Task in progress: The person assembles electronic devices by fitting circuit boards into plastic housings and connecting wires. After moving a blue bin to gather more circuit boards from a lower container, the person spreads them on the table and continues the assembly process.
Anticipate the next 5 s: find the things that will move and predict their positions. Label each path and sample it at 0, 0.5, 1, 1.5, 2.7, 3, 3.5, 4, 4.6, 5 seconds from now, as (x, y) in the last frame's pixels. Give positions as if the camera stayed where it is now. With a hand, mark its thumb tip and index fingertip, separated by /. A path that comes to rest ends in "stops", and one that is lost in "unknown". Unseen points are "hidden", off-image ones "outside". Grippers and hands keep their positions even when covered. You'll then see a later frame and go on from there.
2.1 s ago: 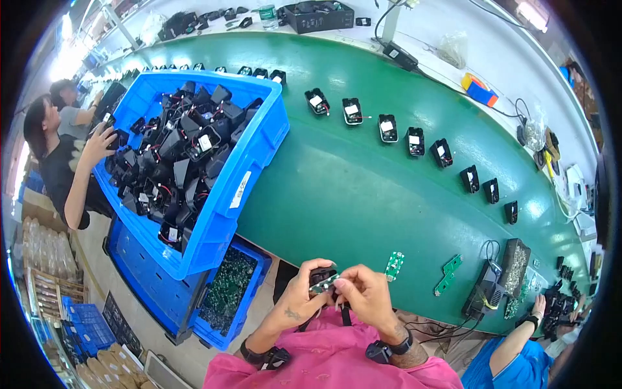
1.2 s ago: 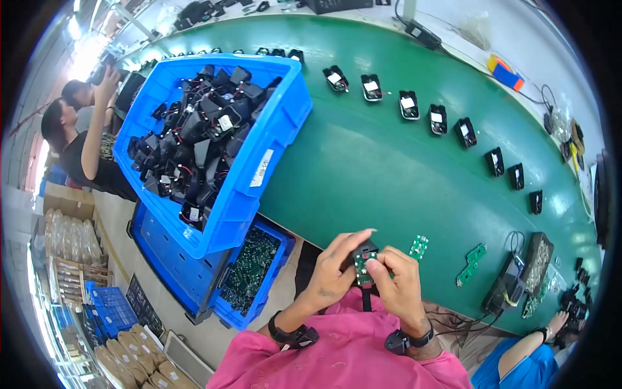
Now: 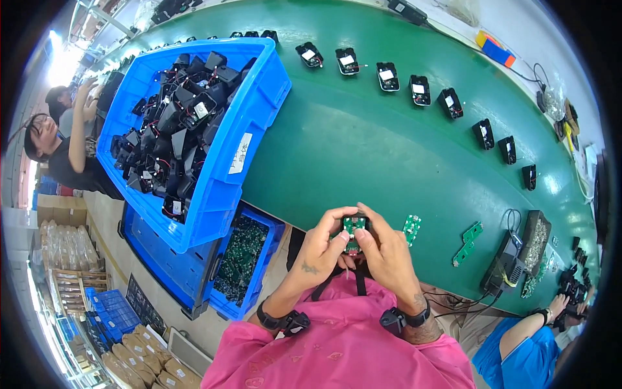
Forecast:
black plastic housing: (355, 232) (359, 227) (359, 197) (434, 130) (378, 72) (368, 66) (356, 59) stops
green circuit board: (354, 233) (359, 228) (358, 197) (433, 129) (378, 73) (368, 66) (356, 58) stops
black plastic housing: (388, 77) (388, 77) (388, 77) (388, 77) (321, 172) (321, 174) (336, 181) (325, 224) (363, 257) (358, 246)
green circuit board: (411, 230) (411, 230) (411, 230) (411, 230) (411, 230) (411, 230) (411, 230) (414, 255) (398, 252) (398, 244)
left hand: (345, 234)/(352, 211) (351, 233)/(358, 209) (350, 205)/(355, 181) (376, 107)/(367, 63) (344, 195)/(320, 161) (346, 197)/(317, 156) (353, 207)/(336, 166) (320, 223)/(347, 217) (384, 277)/(373, 241) (377, 253)/(361, 230)
right hand: (359, 232)/(363, 212) (364, 227)/(363, 203) (364, 213)/(369, 180) (421, 166)/(443, 113) (383, 100)/(398, 63) (374, 83)/(377, 54) (355, 188)/(357, 183) (404, 280)/(401, 260) (384, 261)/(389, 245) (390, 255)/(389, 246)

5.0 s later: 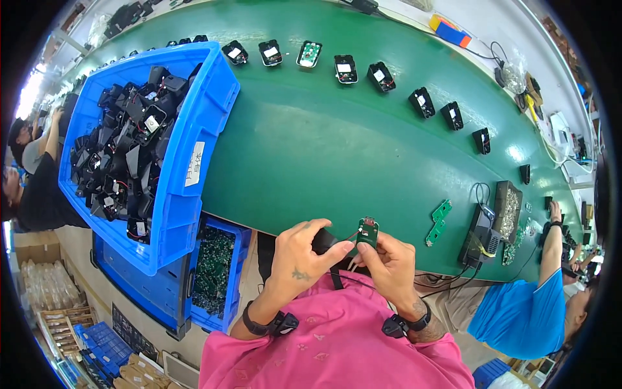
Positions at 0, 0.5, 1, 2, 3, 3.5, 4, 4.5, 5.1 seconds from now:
black plastic housing: (326, 242) (330, 234) (337, 222) (337, 204) (346, 186) (363, 206) (357, 219) (336, 218) (342, 217)
green circuit board: (367, 233) (355, 233) (336, 230) (339, 214) (352, 198) (365, 222) (360, 230) (339, 228) (348, 226)
left hand: (347, 246)/(328, 225) (352, 245)/(329, 214) (334, 237)/(331, 200) (334, 223)/(330, 186) (339, 217)/(327, 174) (347, 237)/(344, 186) (344, 247)/(346, 202) (342, 241)/(336, 196) (345, 233)/(344, 200)
right hand: (361, 246)/(358, 237) (363, 243)/(360, 222) (357, 242)/(350, 214) (348, 212)/(340, 214) (365, 206)/(365, 203) (372, 237)/(373, 236) (362, 244)/(364, 245) (352, 225)/(355, 226) (354, 216)/(358, 223)

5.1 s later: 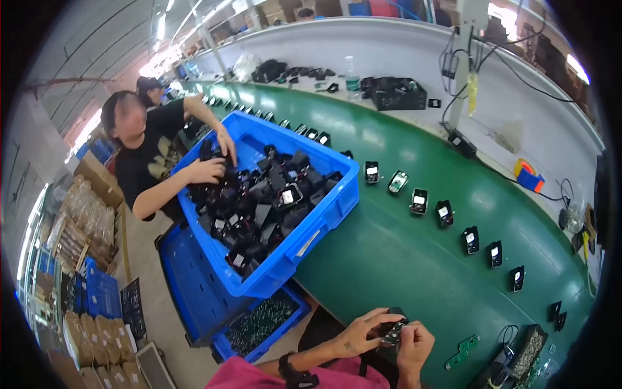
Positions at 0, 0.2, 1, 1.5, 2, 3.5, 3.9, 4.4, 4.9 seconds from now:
black plastic housing: (393, 325) (399, 322) (389, 324) (388, 324) (442, 286) (398, 182) stops
green circuit board: (394, 333) (394, 338) (388, 329) (387, 325) (442, 286) (398, 181) stops
black plastic housing: (419, 201) (419, 201) (419, 201) (419, 201) (419, 201) (379, 330) (383, 338) (394, 339) (394, 338)
green circuit board: (456, 360) (456, 360) (456, 360) (456, 360) hidden hidden (422, 375) (424, 357) (415, 361)
left hand: (388, 339)/(399, 315) (392, 333)/(402, 313) (379, 334)/(393, 312) (382, 323)/(391, 307) (407, 244)/(405, 203) (367, 350)/(379, 315) (375, 356)/(385, 324) (387, 362)/(404, 324) (394, 361)/(406, 320)
right hand: (400, 329)/(401, 336) (402, 333)/(403, 341) (395, 334)/(397, 343) (394, 324)/(401, 306) (428, 304)/(453, 272) (424, 351)/(450, 340) outside/(424, 372) (431, 357)/(414, 363) (427, 359)/(405, 375)

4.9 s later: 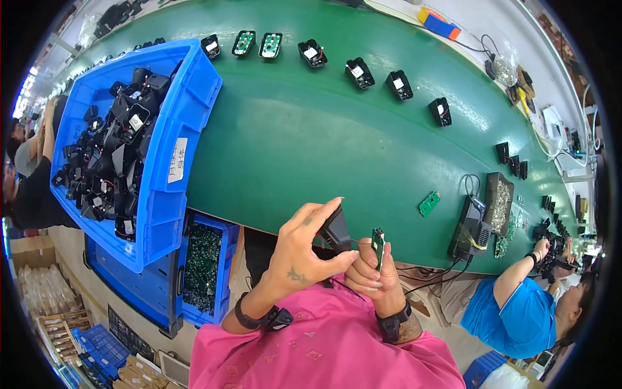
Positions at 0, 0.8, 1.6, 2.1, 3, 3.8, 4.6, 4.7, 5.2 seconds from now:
black plastic housing: (334, 230) (336, 217) (336, 219) (338, 221) (318, 196) (331, 162) (330, 173) (331, 169) (335, 175)
green circuit board: (378, 247) (338, 232) (338, 233) (338, 237) (318, 204) (333, 181) (331, 174) (332, 170) (341, 193)
left hand: (351, 254)/(339, 198) (330, 239)/(329, 201) (331, 238)/(327, 201) (332, 247)/(342, 211) (322, 220)/(322, 179) (326, 185)/(327, 154) (318, 189)/(318, 157) (319, 186)/(316, 153) (324, 195)/(325, 154)
right hand: (391, 237)/(375, 265) (355, 238)/(368, 221) (350, 243)/(353, 239) (348, 249)/(351, 250) (337, 208)/(338, 203) (338, 188)/(339, 186) (336, 182)/(342, 174) (336, 183)/(342, 170) (343, 198)/(347, 208)

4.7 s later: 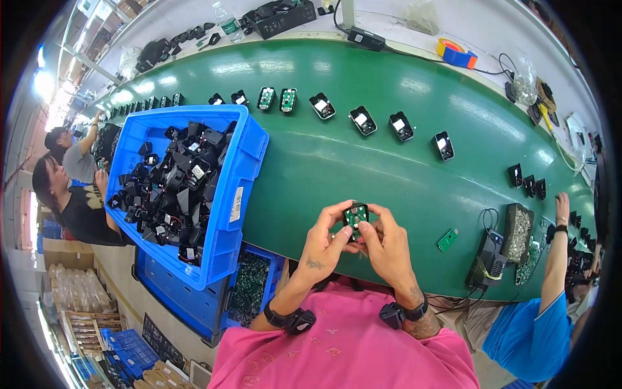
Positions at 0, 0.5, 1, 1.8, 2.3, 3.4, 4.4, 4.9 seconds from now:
black plastic housing: (356, 220) (357, 226) (359, 220) (351, 218) (378, 176) (301, 86) (297, 101) (297, 101)
green circuit board: (356, 221) (361, 239) (357, 227) (350, 220) (376, 176) hidden (297, 100) (297, 100)
black plastic housing: (322, 106) (322, 106) (322, 106) (322, 106) (322, 106) (283, 203) (293, 206) (338, 237)
left hand: (349, 230)/(347, 203) (352, 238)/(353, 205) (347, 231)/(350, 203) (344, 223)/(344, 203) (330, 134)/(306, 102) (325, 211)/(295, 189) (331, 221)/(302, 191) (346, 258)/(335, 218)
right hand: (362, 227)/(368, 217) (367, 240)/(370, 248) (362, 230)/(365, 237) (358, 217)/(356, 198) (385, 174)/(384, 162) (314, 79)/(316, 87) (310, 204)/(319, 198) (411, 260)/(438, 238)

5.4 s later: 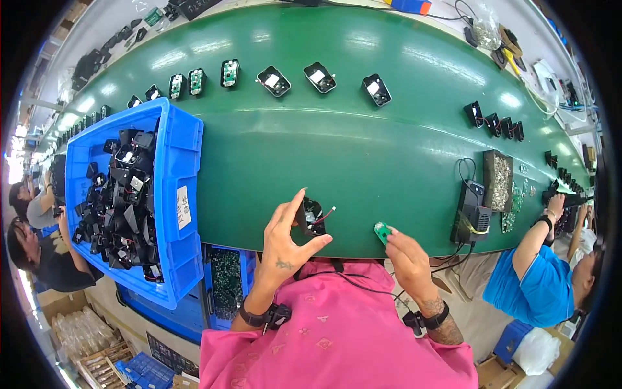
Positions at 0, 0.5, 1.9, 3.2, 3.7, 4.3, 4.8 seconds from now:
black plastic housing: (310, 217) (324, 224) (317, 225) (315, 218) (313, 212) stops
green circuit board: (383, 233) (375, 224) (354, 210) (337, 222) (315, 220) (309, 218) (309, 222)
left hand: (326, 237)/(302, 193) (336, 246)/(317, 199) (343, 245)/(319, 190) (335, 240)/(314, 192) (315, 226)/(312, 194) (314, 223)/(304, 191) (315, 225)/(306, 195)
right hand: (390, 252)/(389, 244) (381, 240)/(387, 227) (361, 216)/(357, 232) (352, 219)/(347, 235) (341, 212)/(344, 214) (322, 216)/(319, 210) (321, 219)/(317, 215)

